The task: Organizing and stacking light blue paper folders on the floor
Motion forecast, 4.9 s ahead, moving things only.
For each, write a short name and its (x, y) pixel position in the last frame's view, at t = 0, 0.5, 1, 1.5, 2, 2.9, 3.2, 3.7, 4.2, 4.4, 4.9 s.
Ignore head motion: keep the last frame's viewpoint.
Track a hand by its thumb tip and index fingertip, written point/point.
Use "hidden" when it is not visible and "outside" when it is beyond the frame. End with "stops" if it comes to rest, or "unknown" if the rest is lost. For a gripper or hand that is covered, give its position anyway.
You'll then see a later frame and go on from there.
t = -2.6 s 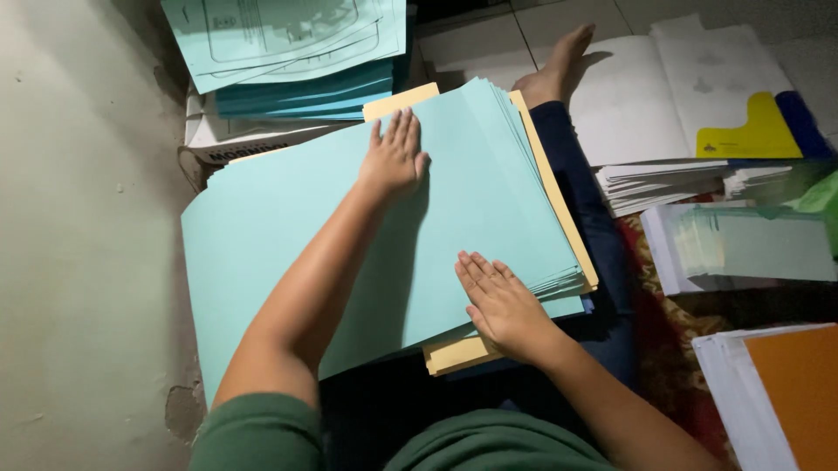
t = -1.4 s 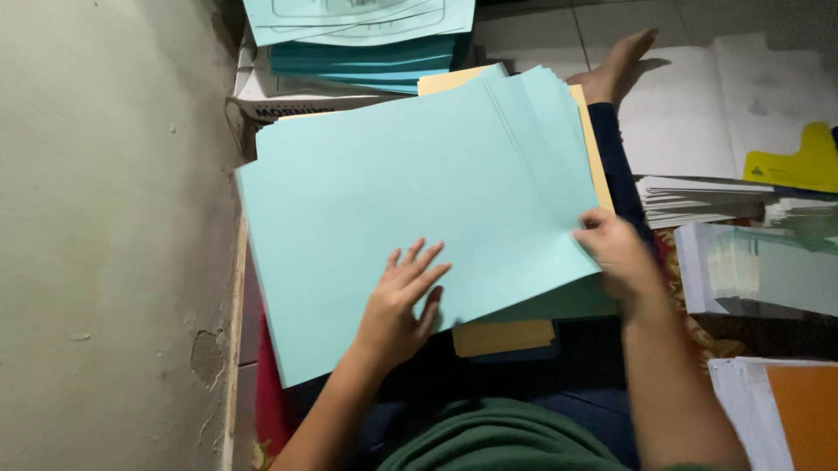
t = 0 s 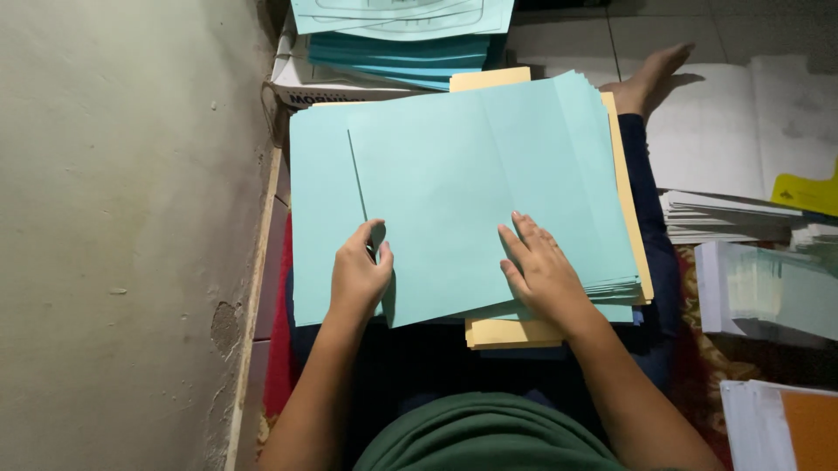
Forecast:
left hand: (385, 247)/(382, 223) (472, 194)/(448, 156) (473, 193)/(455, 155) (471, 193)/(455, 155) (469, 190)/(453, 153) (455, 185)/(436, 151) (421, 225)/(385, 192) (393, 165)/(361, 140) (438, 199)/(418, 166) (446, 220)/(437, 183) (428, 218)/(412, 182)
right hand: (500, 263)/(498, 229) (494, 269)/(501, 227) (481, 215)/(492, 176) (464, 143)/(474, 108) (492, 244)/(498, 201) (467, 177)/(482, 140) (481, 211)/(496, 171) (484, 211)/(497, 170) (482, 210)/(496, 171) (454, 225)/(458, 185) (444, 132)/(453, 99)

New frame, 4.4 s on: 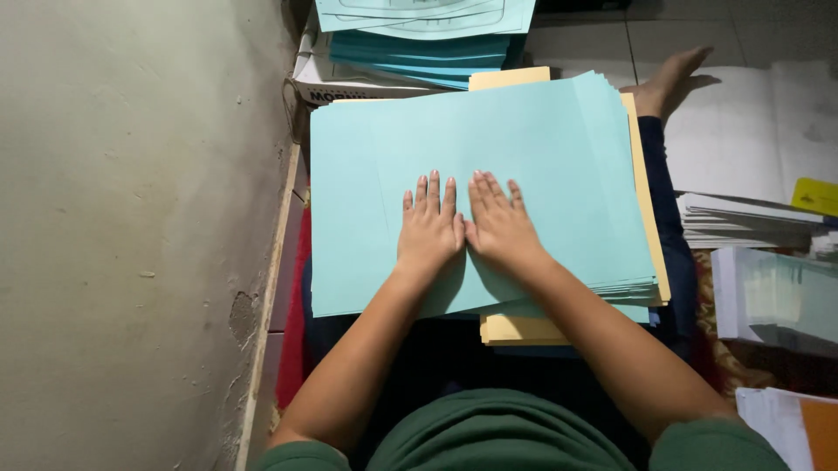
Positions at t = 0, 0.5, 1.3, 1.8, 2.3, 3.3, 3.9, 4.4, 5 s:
left hand: (459, 218)/(451, 181) (440, 215)/(426, 180) (443, 212)/(425, 178) (445, 212)/(425, 176) (483, 272)/(469, 231) (447, 238)/(418, 202) (411, 169)/(377, 147) (415, 142)/(386, 118) (456, 319)/(453, 268)
right hand: (466, 223)/(471, 184) (458, 131)/(467, 99) (490, 166)/(500, 130) (483, 163)/(496, 128) (493, 233)/(509, 191) (491, 238)/(508, 196) (494, 192)/(509, 152) (480, 163)/(496, 128) (553, 254)/(535, 235)

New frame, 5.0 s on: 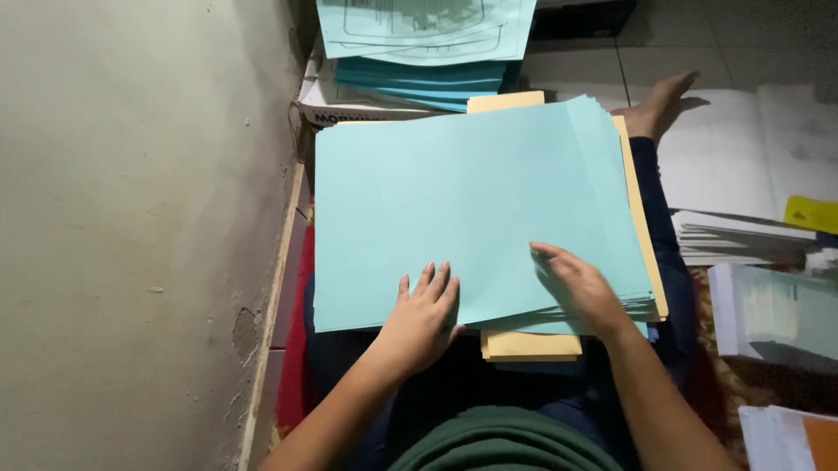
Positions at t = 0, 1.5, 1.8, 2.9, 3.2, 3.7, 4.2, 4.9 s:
light blue paper folder: (458, 220) (420, 236) (444, 243) (431, 25) (431, 37) stops
light blue paper folder: hidden (452, 159) (452, 159) (452, 159) (452, 159) (495, 202) (512, 202) (506, 201)
left hand: (460, 331)/(456, 281) (404, 273)/(424, 271) (422, 277)/(446, 280) (479, 273)/(469, 232) (477, 275)/(469, 233) (456, 267)/(456, 239) (359, 271)/(317, 245) (344, 270)/(311, 256)
right hand: (555, 267)/(536, 249) (518, 287)/(510, 258) (579, 278)/(567, 268) (521, 24)/(519, 10) (518, 89)/(519, 72) (607, 253)/(633, 230) (609, 259)/(640, 238) (610, 260)/(638, 240)

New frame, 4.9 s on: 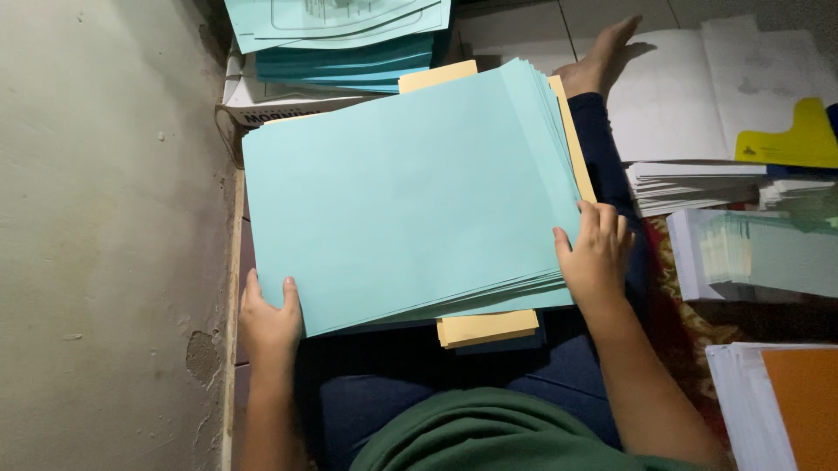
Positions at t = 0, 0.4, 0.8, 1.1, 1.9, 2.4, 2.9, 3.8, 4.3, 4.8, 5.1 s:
light blue paper folder: (406, 200) (401, 203) (380, 199) (350, 201) (342, 195) (330, 210) (330, 207) (327, 210) (336, 198) (328, 203) (332, 197)
left hand: (286, 281)/(252, 271) (277, 284)/(252, 274) (247, 287)/(224, 278) (410, 234)/(403, 202) (482, 211)/(483, 173) (479, 205)/(476, 169) (477, 204)/(474, 167) stops
right hand: (555, 231)/(580, 207) (567, 228)/(574, 205) (548, 245)/(548, 212) (513, 260)/(506, 220) (500, 260)/(486, 226) (484, 247)/(488, 206) (483, 222)/(485, 182) (487, 238)/(488, 199) (478, 157)/(478, 120) (480, 169)/(476, 133) (471, 123)/(471, 89)

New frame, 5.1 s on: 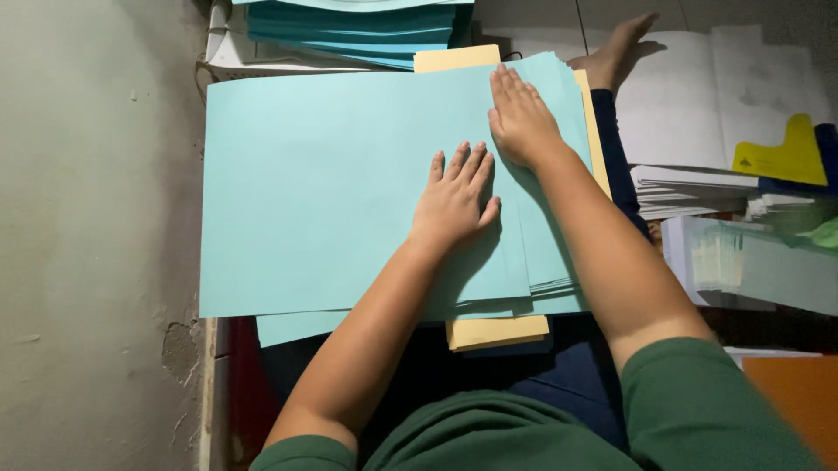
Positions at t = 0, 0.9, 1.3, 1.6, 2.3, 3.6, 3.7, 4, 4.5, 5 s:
light blue paper folder: (363, 190) (362, 191) (362, 189) (361, 189) (364, 185) (535, 196) (486, 204) (423, 219) (417, 220) (400, 221)
left hand: (496, 200)/(489, 154) (495, 198)/(489, 156) (496, 201)/(487, 155) (509, 206)/(515, 168) (516, 166)/(517, 129) (449, 241)/(464, 228) (455, 241)/(475, 226) (411, 223)/(406, 232) (349, 215)/(287, 189) (454, 190)/(442, 150)
right hand: (493, 110)/(495, 73) (489, 124)/(492, 85) (501, 182)/(504, 144) (516, 285)/(517, 239) (519, 282)/(520, 237) (689, 193)/(694, 184) (621, 250)/(615, 251) (436, 426)/(428, 355) (476, 270)/(484, 222) (465, 286)/(470, 234)

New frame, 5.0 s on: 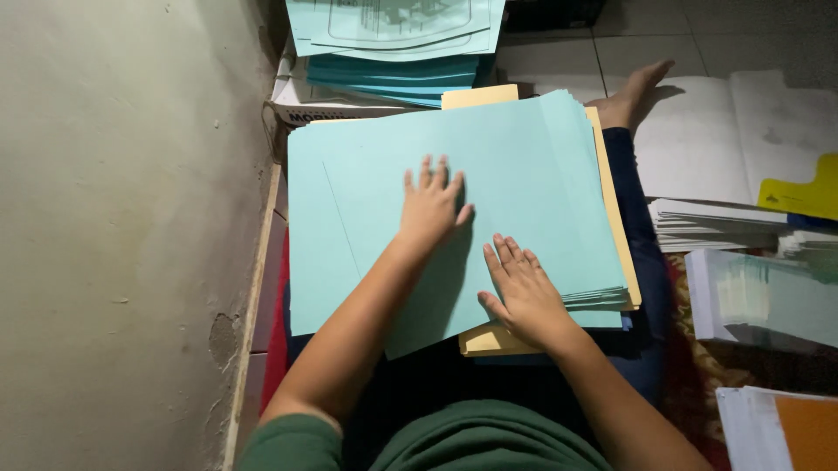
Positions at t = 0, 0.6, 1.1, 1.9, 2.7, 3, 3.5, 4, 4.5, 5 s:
left hand: (471, 210)/(462, 176) (454, 184)/(450, 154) (451, 184)/(441, 154) (445, 180)/(433, 150) (442, 181)/(432, 151) (441, 180)/(431, 150) (452, 184)/(442, 156) (444, 122)/(430, 96) (370, 199)/(346, 170) (388, 181)/(360, 155)
right hand: (477, 296)/(484, 250) (475, 238)/(477, 201) (454, 179)/(453, 144) (486, 249)/(482, 209) (488, 253)/(486, 216) (461, 190)/(460, 156) (490, 254)/(494, 216) (502, 278)/(505, 235) (500, 282)/(503, 242) (437, 166)/(447, 134)

